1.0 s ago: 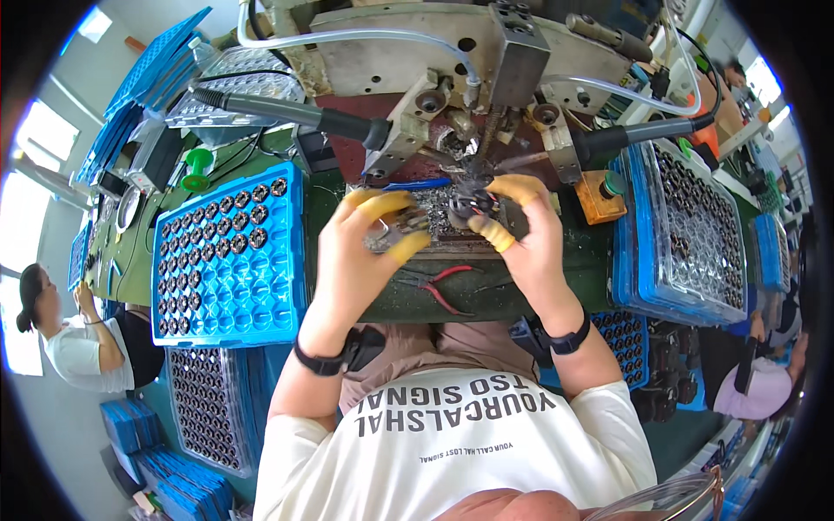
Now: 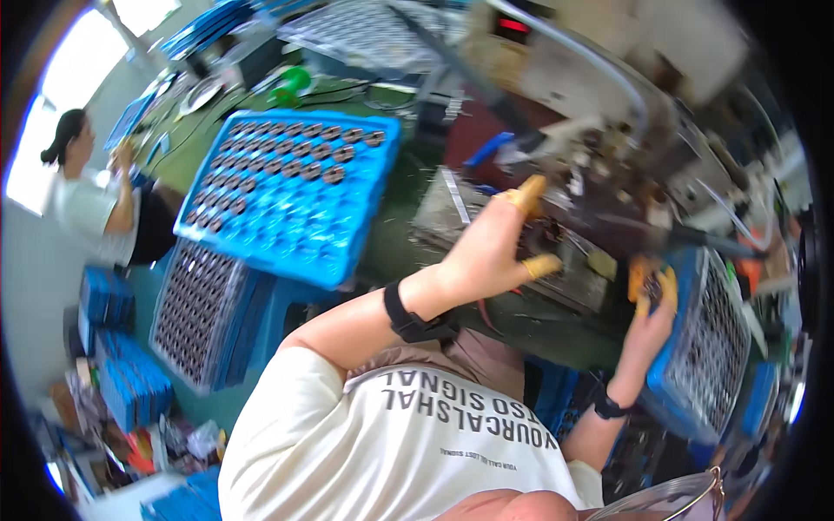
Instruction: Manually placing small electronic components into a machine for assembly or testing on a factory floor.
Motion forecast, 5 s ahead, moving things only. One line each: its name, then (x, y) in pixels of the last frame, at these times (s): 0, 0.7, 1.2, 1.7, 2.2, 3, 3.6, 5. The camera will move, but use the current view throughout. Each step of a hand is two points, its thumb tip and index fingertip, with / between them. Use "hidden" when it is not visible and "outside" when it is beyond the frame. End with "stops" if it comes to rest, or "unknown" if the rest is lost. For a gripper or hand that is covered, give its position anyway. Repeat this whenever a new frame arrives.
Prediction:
small round black component: (652, 285) (660, 317) (725, 347) (726, 346) hidden hidden hidden hidden
small round black component: (542, 236) (569, 243) (569, 243) (569, 243) (569, 243) (569, 243) (581, 242) (655, 329)
small round black component: hidden hidden (343, 202) (368, 205) (380, 211) (383, 214) (481, 219) (556, 239)
small round black component: (334, 173) (334, 173) (334, 173) (334, 173) (334, 173) (334, 173) (334, 173) (348, 159)
left hand: (550, 262)/(541, 182) (254, 202)/(243, 181) (352, 213)/(355, 177) (366, 219)/(363, 186) (382, 227)/(377, 194) (384, 231)/(378, 200) (476, 237)/(481, 198) (349, 178)/(335, 165)
right hand: (649, 289)/(663, 274) (648, 321)/(667, 299) (717, 350)/(728, 337) (723, 351)/(732, 336) (571, 315)/(592, 294) (570, 307)/(589, 290) (558, 248)/(588, 227) (636, 342)/(658, 316)

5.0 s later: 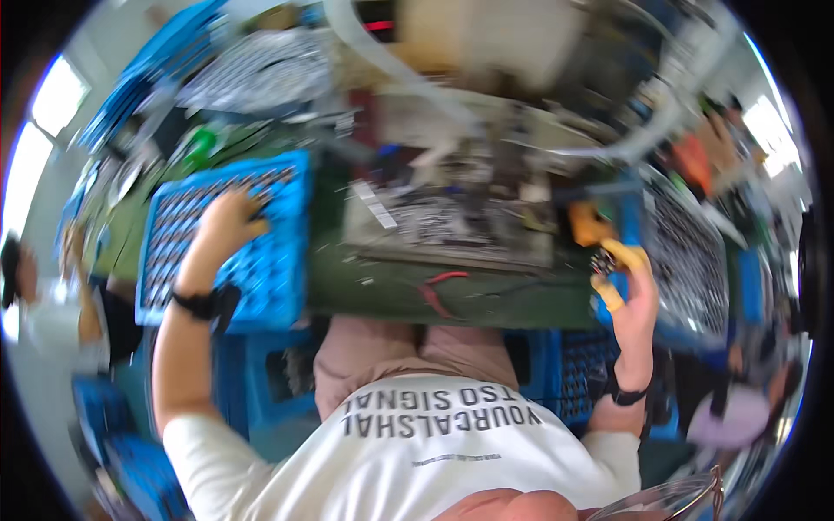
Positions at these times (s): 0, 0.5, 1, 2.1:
small round black component: (603, 262) (698, 252) (697, 250) hidden
small round black component: (258, 210) (248, 235) (296, 249) (317, 257)
left hand: (265, 227)/(250, 220) (259, 247)/(256, 219) (298, 265)/(293, 232) (323, 272)/(313, 243)
right hand: (593, 280)/(606, 247) (689, 260)/(695, 245) (694, 260)/(693, 241) (486, 246)/(501, 218)

